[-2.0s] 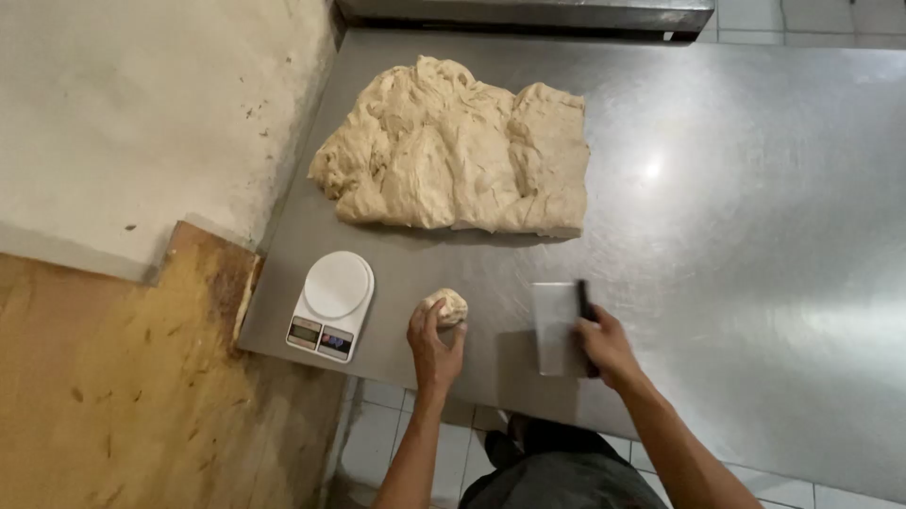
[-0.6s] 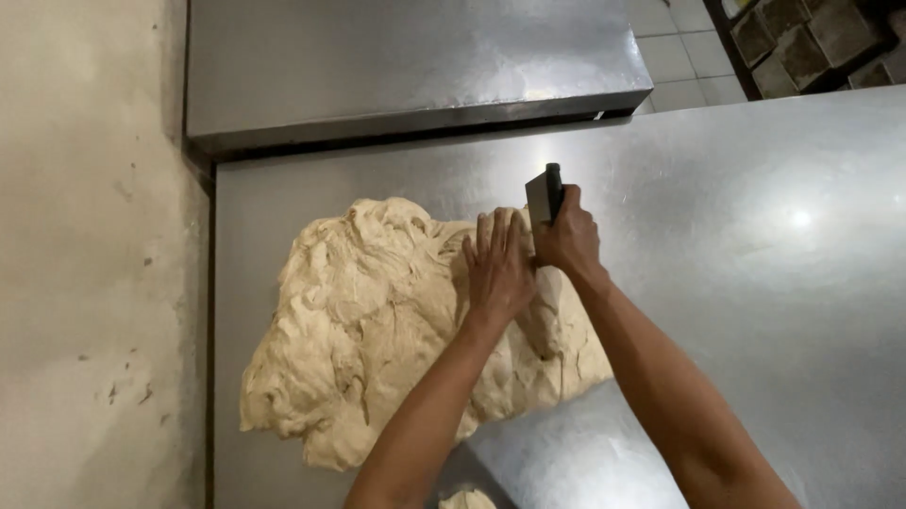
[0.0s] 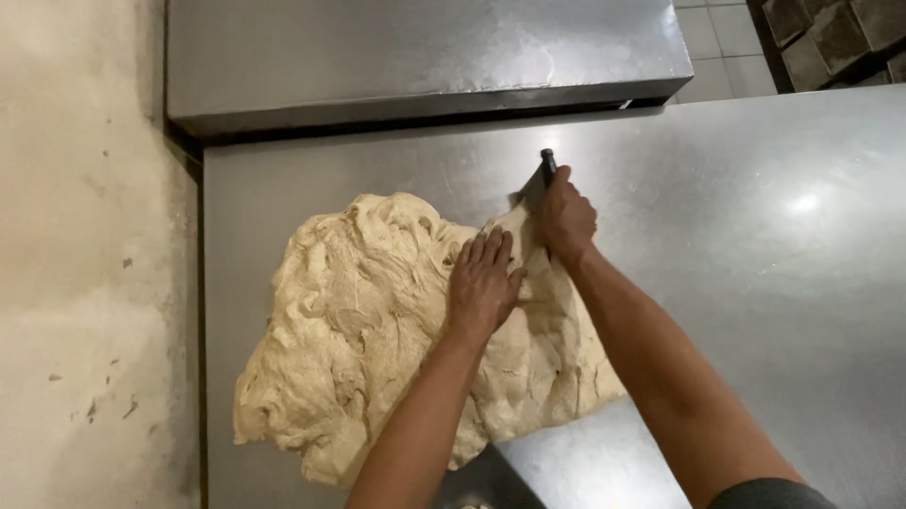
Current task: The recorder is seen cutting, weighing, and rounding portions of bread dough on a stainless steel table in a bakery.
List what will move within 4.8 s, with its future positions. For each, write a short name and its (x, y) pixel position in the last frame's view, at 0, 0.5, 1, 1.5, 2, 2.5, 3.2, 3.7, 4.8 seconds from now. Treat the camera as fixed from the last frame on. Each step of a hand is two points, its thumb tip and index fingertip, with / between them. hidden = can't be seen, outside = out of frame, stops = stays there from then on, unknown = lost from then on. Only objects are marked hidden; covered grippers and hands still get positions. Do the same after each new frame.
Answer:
metal dough scraper with black handle: (538, 181) (580, 251) (560, 212) (595, 285) (563, 251) (609, 349) (697, 318) (592, 152) (774, 363)
long strip of dough: hidden (602, 277) (602, 277) (602, 277) (602, 277) (602, 277) (602, 277) (634, 264) outside
left hand: (523, 267)/(503, 232) (566, 289)/(551, 245) (536, 305)/(524, 266) (585, 330)/(579, 282) (544, 331)/(540, 287) (583, 359)/(561, 307) (595, 365)/(573, 320) (713, 344)/(634, 316) outside
right hand: (550, 189)/(564, 181) (569, 261)/(603, 249) (566, 231)/(584, 208) (587, 309)/(615, 295) (571, 278)/(588, 253) (604, 375)/(623, 359) (699, 322)/(700, 291) (601, 158)/(586, 131) (768, 363)/(791, 356)

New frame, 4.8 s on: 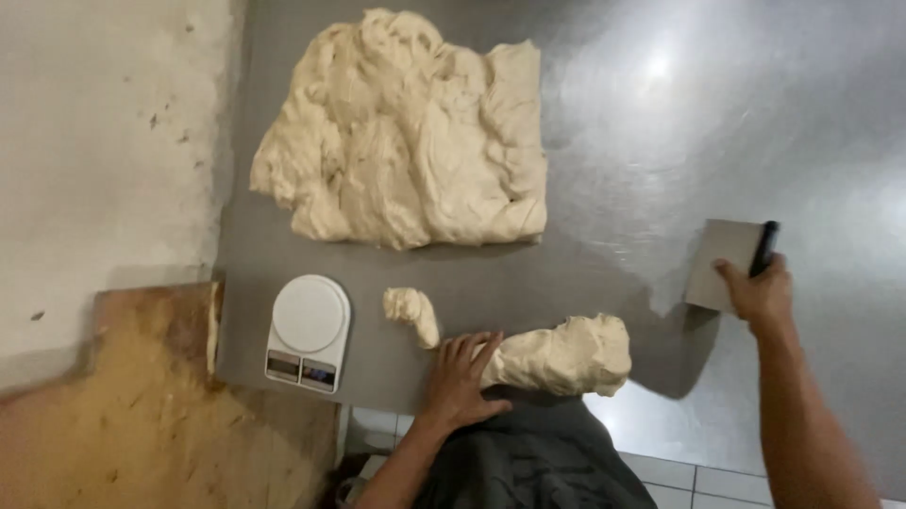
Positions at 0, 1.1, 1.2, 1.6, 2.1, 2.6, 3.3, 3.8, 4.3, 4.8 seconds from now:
metal dough scraper with black handle: (729, 266) (498, 361) (501, 362) (510, 364) (522, 373) (413, 374) (386, 362) (421, 359) (411, 375) (384, 359)
long strip of dough: (549, 358) (570, 359) stops
small lump of dough: (412, 311) (412, 311) (412, 311) (412, 311) (430, 340) (381, 369) (372, 375) (365, 380) hidden hidden
round portion of dough: hidden (445, 388) (369, 375) (327, 363) (274, 349) stops
left hand: (506, 412)/(500, 340) (455, 410)/(450, 368) (389, 402)/(370, 347) (312, 361)/(301, 312) (432, 357)/(421, 324) (404, 384)/(365, 359) (368, 379)/(364, 361) (341, 377)/(349, 351) (380, 365)/(380, 348) (365, 374)/(366, 360)
right hand: (719, 261)/(753, 264) (495, 373)/(517, 362) (500, 369)/(521, 358) (509, 370)/(530, 359) (516, 373)/(529, 355) (418, 388)/(433, 359) (393, 383)/(404, 362) (414, 361)/(423, 354) (402, 390)/(428, 369) (389, 380)/(401, 363)

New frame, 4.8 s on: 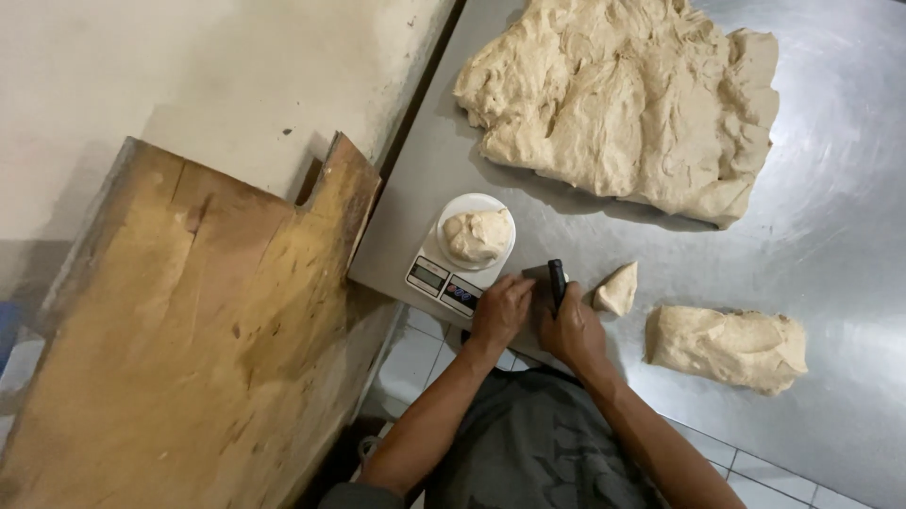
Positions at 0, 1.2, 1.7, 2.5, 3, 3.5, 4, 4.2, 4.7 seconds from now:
metal dough scraper with black handle: (545, 287) (626, 317) (572, 303) (578, 308) (554, 304) (597, 311) (837, 443) (807, 425) (795, 369)
small lump of dough: hidden (578, 282) (551, 283) stops
round portion of dough: (476, 235) (476, 235) (476, 235) (476, 235) (476, 235) (479, 236) (472, 204) (464, 196) (607, 303)
left hand: (527, 294)/(531, 281) (570, 285)/(573, 266) (543, 295)/(539, 286) (524, 286)/(522, 275) (528, 294)/(528, 281) (479, 242)/(480, 222) (480, 193)/(458, 187) (433, 161)/(451, 181) (560, 274)/(593, 287)
right hand: (544, 308)/(562, 297) (615, 322)/(629, 306) (570, 316)/(593, 300) (571, 314)/(596, 303) (553, 317)/(573, 303) (589, 316)/(610, 313) (847, 443)/(858, 466) (835, 435)/(829, 447) (640, 309)/(638, 288)

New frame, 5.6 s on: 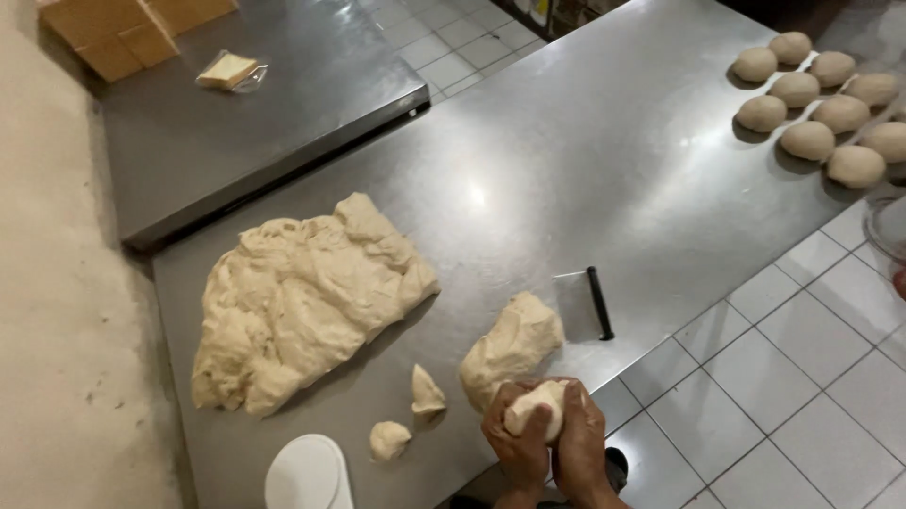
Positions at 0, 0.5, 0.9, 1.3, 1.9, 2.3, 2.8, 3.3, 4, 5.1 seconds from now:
metal dough scraper with black handle: (582, 304) (582, 304) (582, 304) (582, 304) (582, 304) (582, 304) (582, 304) (582, 304) (632, 269) (507, 313)
long strip of dough: (510, 349) (510, 349) (510, 349) (510, 349) (510, 349) (510, 349) (510, 349) (510, 349) (510, 349) (541, 301)
round portion of dough: (539, 409) (777, 366) (795, 334) (832, 239) (749, 181) (787, 107) (806, 38) (749, 66) hidden hidden
left hand: (527, 392)/(519, 387) (794, 386)/(747, 323) (799, 313)/(819, 290) (845, 221)/(840, 199) (743, 157)/(741, 144) (780, 93)/(775, 90) (827, 17)/(775, 7) (701, 237)/(677, 240) (651, 368)/(620, 369) (523, 362)/(496, 332)
right hand: (569, 388)/(541, 377) (882, 390)/(795, 376) (814, 321)/(808, 300) (876, 223)/(843, 189) (827, 144)/(809, 135) (823, 80)/(801, 74) (820, 14)/(816, 6) (696, 82)/(692, 73) (632, 254)/(642, 247) (517, 325)/(522, 310)

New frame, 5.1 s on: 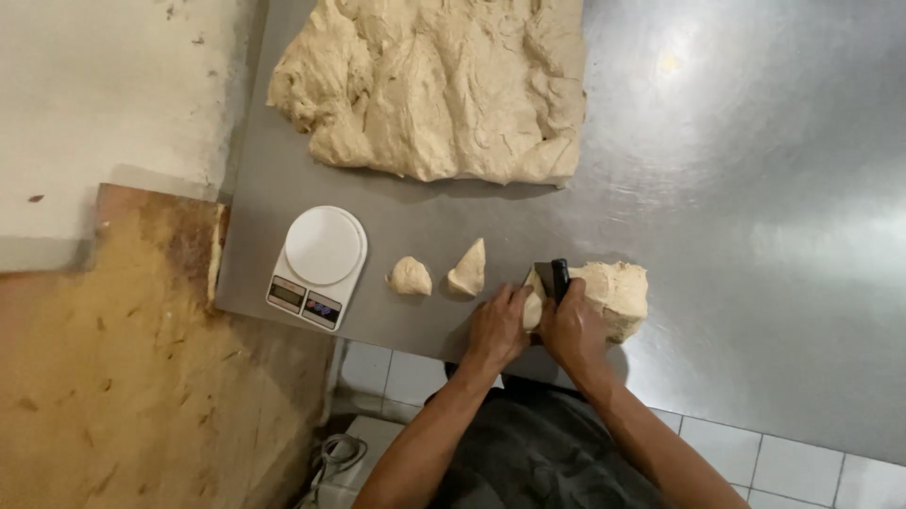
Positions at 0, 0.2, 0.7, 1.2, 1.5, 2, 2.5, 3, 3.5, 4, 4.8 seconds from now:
metal dough scraper with black handle: (553, 280) (552, 282) (557, 290) (555, 299) (533, 306) (433, 285) (360, 280) (348, 269) (342, 259) (510, 243) (503, 285)
small lump of dough: (411, 277) (411, 277) (411, 277) (411, 277) (406, 283) (319, 285) (319, 285) (319, 285) (319, 285) (406, 276) (394, 278)
round portion of dough: (531, 304) (527, 305) (349, 259) (317, 250) stops
left hand: (527, 329)/(529, 286) (527, 336)/(526, 292) (355, 298)/(354, 226) (389, 298)/(393, 263) (414, 289)/(418, 268) (348, 280)/(342, 262) (333, 282)/(324, 272) (326, 282)/(323, 274) (302, 299)/(301, 290) (417, 294)/(419, 286) (337, 290)/(328, 278)
right hand: (552, 300)/(569, 293) (549, 299)/(566, 293) (561, 299)/(583, 290) (560, 295)/(588, 295) (534, 289)/(556, 279) (433, 279)/(454, 272) (365, 280)/(387, 266) (352, 280)/(370, 260) (350, 271)/(371, 255) (508, 238)/(535, 236) (510, 285)/(540, 262)

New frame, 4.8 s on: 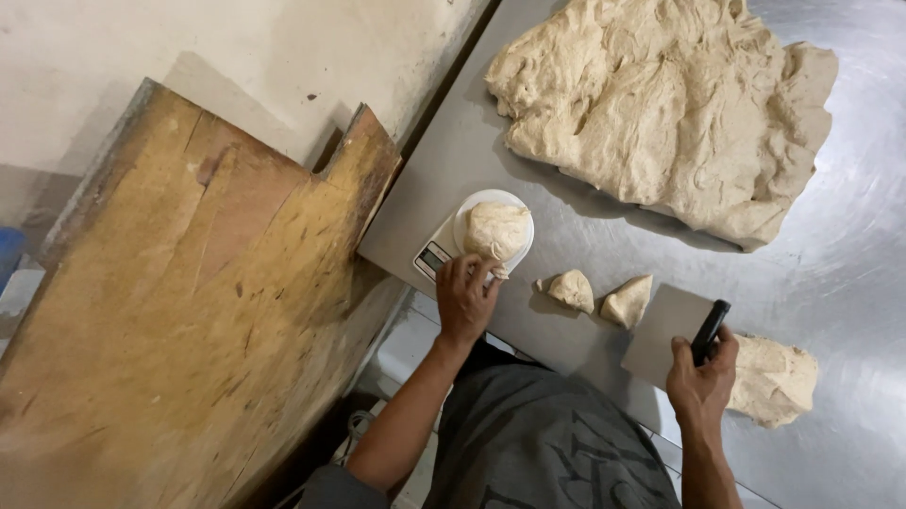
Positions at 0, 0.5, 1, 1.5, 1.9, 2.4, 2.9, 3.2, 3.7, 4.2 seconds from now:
metal dough scraper with black handle: (675, 336) (528, 287) (595, 280) (653, 353) (646, 350) (682, 349) (682, 349) (682, 349) (682, 349) hidden
round portion of dough: (497, 230) (497, 230) (497, 230) (497, 230) (505, 233) (526, 233) (671, 339) (693, 392) outside outside
left hand: (497, 280)/(497, 265) (498, 271)/(491, 267) (569, 309)/(567, 299) (571, 311)/(563, 298) (526, 260)/(512, 212) (504, 205)/(516, 212) (636, 328)/(633, 296) (674, 349)/(675, 372) outside outside
right hand: (678, 339)/(714, 326) (530, 287)/(553, 254) (593, 283)/(614, 258) (649, 351)/(691, 339) (631, 357)/(692, 335) (567, 277)/(583, 254) (688, 337)/(692, 334) (701, 394)/(700, 387) outside outside

